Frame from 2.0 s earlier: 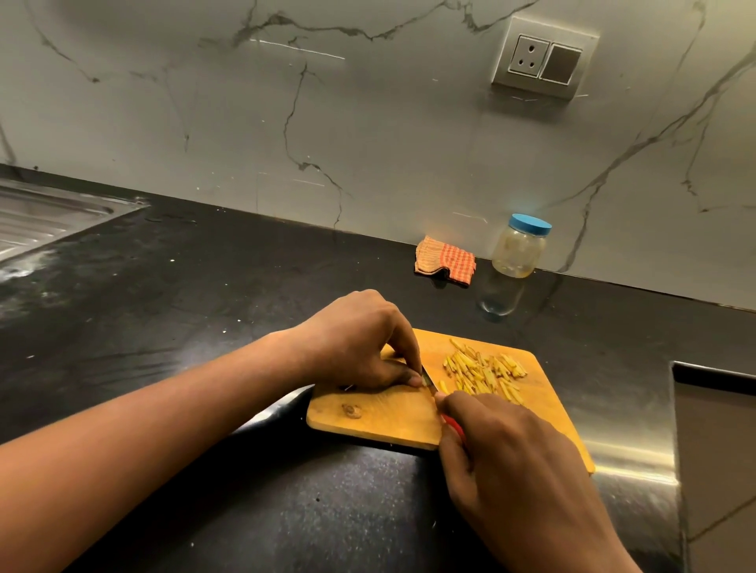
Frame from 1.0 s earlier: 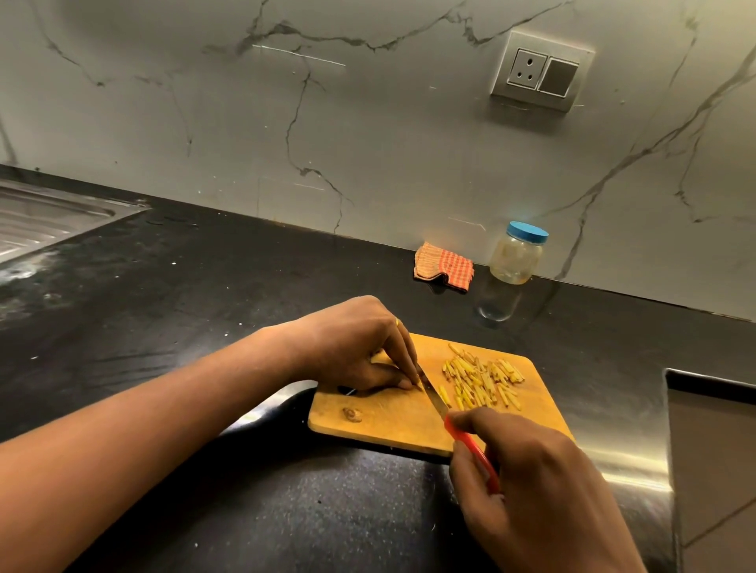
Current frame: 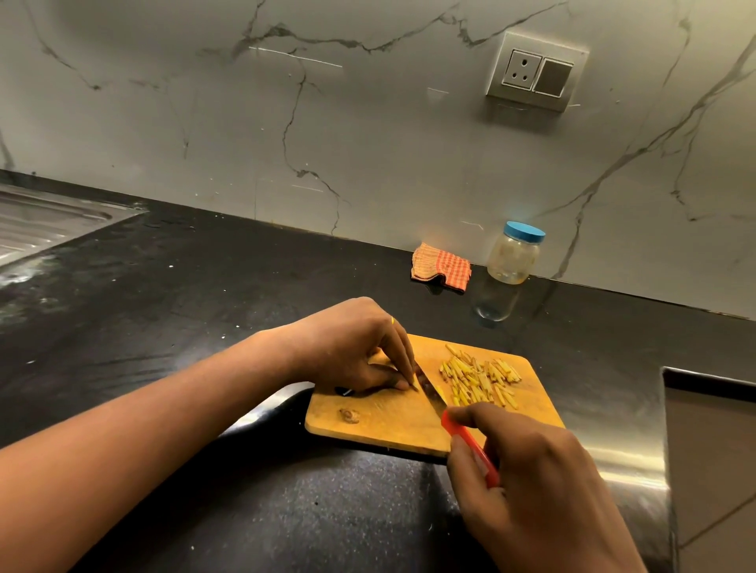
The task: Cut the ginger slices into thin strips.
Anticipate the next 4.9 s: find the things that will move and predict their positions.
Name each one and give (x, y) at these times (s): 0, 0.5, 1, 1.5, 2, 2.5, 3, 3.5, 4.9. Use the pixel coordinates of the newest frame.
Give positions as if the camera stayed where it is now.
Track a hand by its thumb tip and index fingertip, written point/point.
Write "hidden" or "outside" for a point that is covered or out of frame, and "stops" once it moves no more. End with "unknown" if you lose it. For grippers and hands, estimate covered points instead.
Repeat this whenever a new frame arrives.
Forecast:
red-handled knife: (450, 421) (438, 421) (455, 434) (451, 420) (445, 423) (435, 418) (458, 432) (452, 435) (476, 413)
ginger slice: hidden hidden hidden hidden hidden hidden hidden (378, 379) (412, 379)
left hand: (406, 381)/(419, 379) (404, 381)/(419, 379) (402, 378)/(419, 380) (406, 391)/(422, 383) (407, 390)/(422, 382) (408, 389)/(422, 381) (402, 375)/(413, 371) (363, 364)/(391, 353) (418, 389)/(414, 377)
right hand: (439, 465)/(428, 432) (418, 426)/(410, 384) (440, 434)/(429, 384) (443, 459)/(433, 427) (430, 476)/(425, 441) (418, 413)/(413, 377) (449, 486)/(432, 451) (444, 485)/(430, 455) (471, 448)/(459, 411)

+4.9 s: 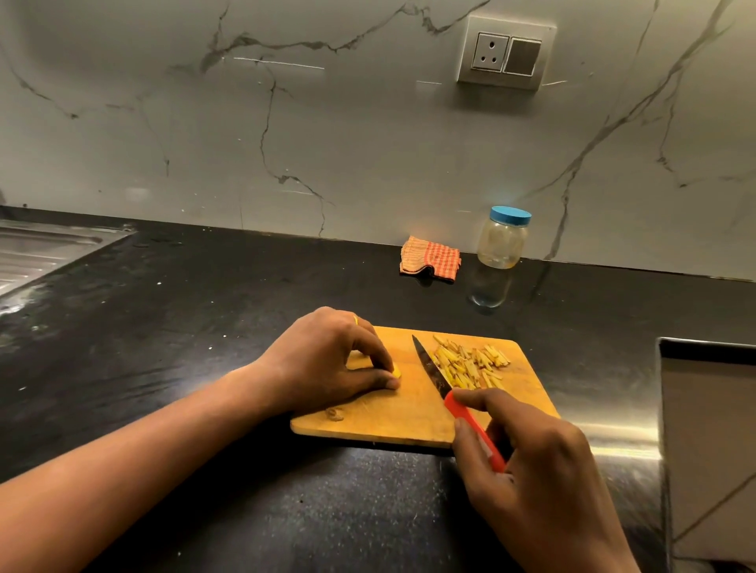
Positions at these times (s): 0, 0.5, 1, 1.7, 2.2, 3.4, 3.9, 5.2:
red-handled knife: (454, 401) (437, 412) (431, 415) (437, 414) (426, 410) (423, 412) (408, 411) (414, 412)
left hand: (400, 382)/(397, 370) (390, 377)/(398, 367) (387, 378)/(397, 370) (381, 377)/(397, 370) (385, 377)/(398, 370) (389, 375)/(397, 367) (385, 378)/(394, 371) (379, 379)/(392, 372)
right hand: (449, 435)/(437, 400) (432, 449)/(420, 411) (426, 456)/(416, 420) (438, 462)/(425, 429) (421, 462)/(410, 431) (412, 464)/(398, 433) (386, 408)/(380, 361) (398, 431)/(388, 396)

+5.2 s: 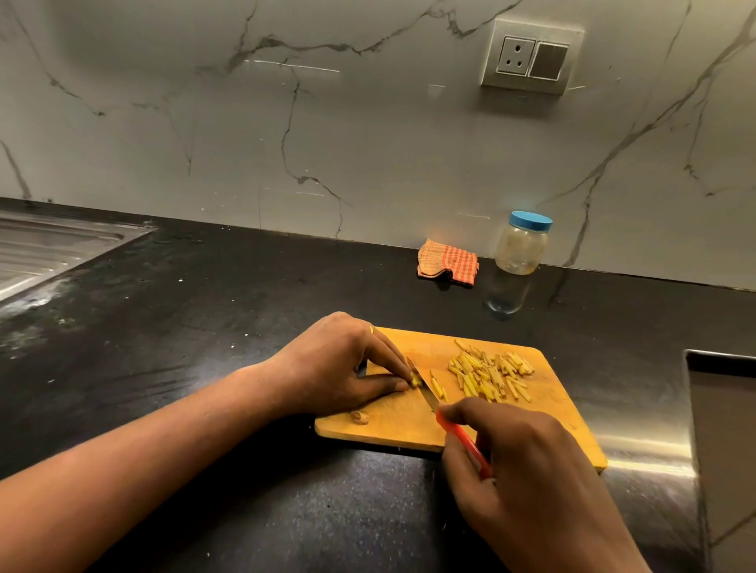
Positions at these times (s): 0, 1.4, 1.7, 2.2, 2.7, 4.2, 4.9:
red-handled knife: (444, 418) (448, 418) (449, 416) (446, 419) (466, 437) (441, 426) (441, 419)
right hand: (429, 438)/(416, 401) (438, 459)/(424, 420) (444, 454)/(427, 413) (441, 454)/(427, 418) (465, 476)/(445, 444) (424, 431)/(412, 376) (431, 445)/(420, 411)

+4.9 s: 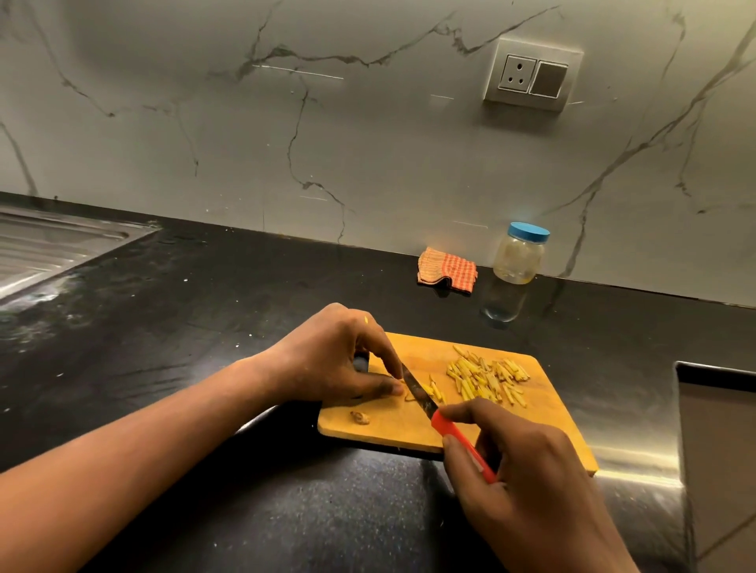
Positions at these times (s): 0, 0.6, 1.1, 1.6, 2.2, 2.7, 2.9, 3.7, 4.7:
red-handled knife: (441, 421) (436, 430) (441, 433) (446, 440) (474, 418) (487, 421) (477, 417) (448, 418) (413, 385)
left hand: (401, 388)/(404, 374) (414, 397)/(417, 396) (397, 393)/(395, 390) (396, 395)/(403, 396) (379, 376)/(404, 392) (380, 386)/(406, 398) (385, 394)/(412, 407) (385, 392)/(405, 416) (363, 346)/(383, 355)
right hand: (431, 445)/(420, 412) (421, 441)/(414, 396) (426, 439)/(419, 396) (444, 471)/(422, 423) (470, 450)/(459, 424) (486, 450)/(474, 425) (475, 446)/(463, 422) (436, 436)/(434, 400) (395, 391)/(393, 356)

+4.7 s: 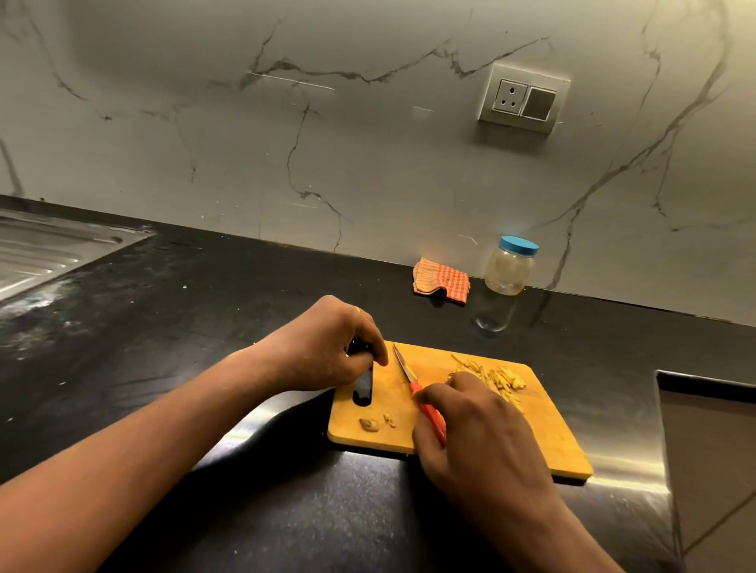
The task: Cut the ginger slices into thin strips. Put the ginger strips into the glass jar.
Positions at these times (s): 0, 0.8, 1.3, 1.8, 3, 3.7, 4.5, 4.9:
glass jar: (509, 269) (509, 269) (509, 269) (509, 269) (507, 271) (456, 297) (434, 308) (435, 307)
blue jar lid: (517, 245) (517, 245) (517, 245) (517, 245) (516, 243) (468, 256) (450, 264) (450, 264)
left hand: (369, 355)/(389, 363) (384, 367)/(398, 365) (385, 372)/(397, 369) (400, 362)/(413, 347) (496, 282)/(488, 254) (472, 306)/(455, 272) (441, 314)/(437, 280) (441, 316)/(439, 277)
right hand: (406, 398)/(402, 364) (412, 355)/(410, 340) (418, 366)/(412, 345) (468, 343)/(469, 318) (504, 245)/(521, 238) (447, 260)/(462, 251) (434, 274)/(435, 261) (436, 273)/(440, 242)

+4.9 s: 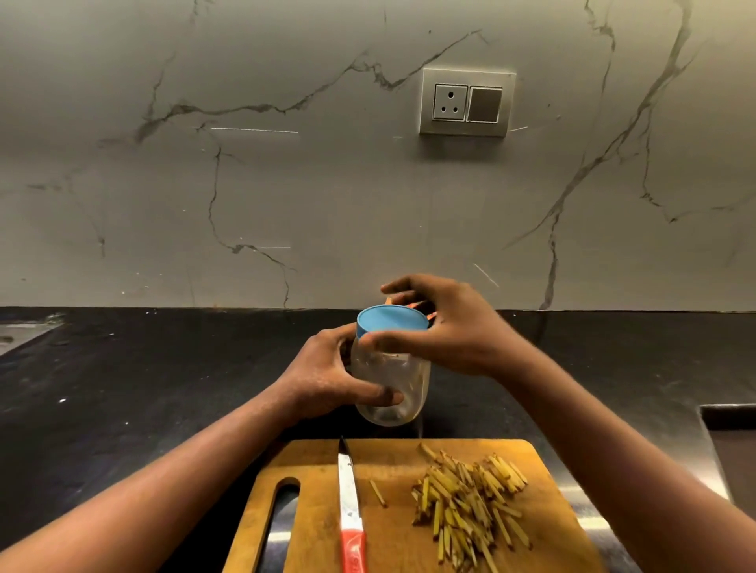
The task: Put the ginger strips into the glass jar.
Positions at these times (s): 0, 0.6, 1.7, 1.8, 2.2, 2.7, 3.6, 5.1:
blue jar lid: (392, 323) (391, 323) (457, 347) (461, 370) (471, 389) (469, 396) stops
bunch of ginger strips: (469, 502) (469, 502) (469, 502) (469, 502) (469, 502) (469, 502) (460, 494) (395, 300)
left hand: (395, 393)/(392, 333) (393, 394)/(390, 333) (394, 396)/(391, 338) (394, 395)/(391, 337) (387, 398)/(389, 340) (369, 408)/(375, 334) (444, 513)/(455, 461) (390, 304)/(388, 290)
right hand: (375, 339)/(383, 290) (371, 352)/(379, 291) (448, 317)/(449, 337) (449, 337)/(454, 357) (457, 374)/(459, 370) outside/(424, 404) (453, 511)/(439, 481) (422, 293)/(418, 288)

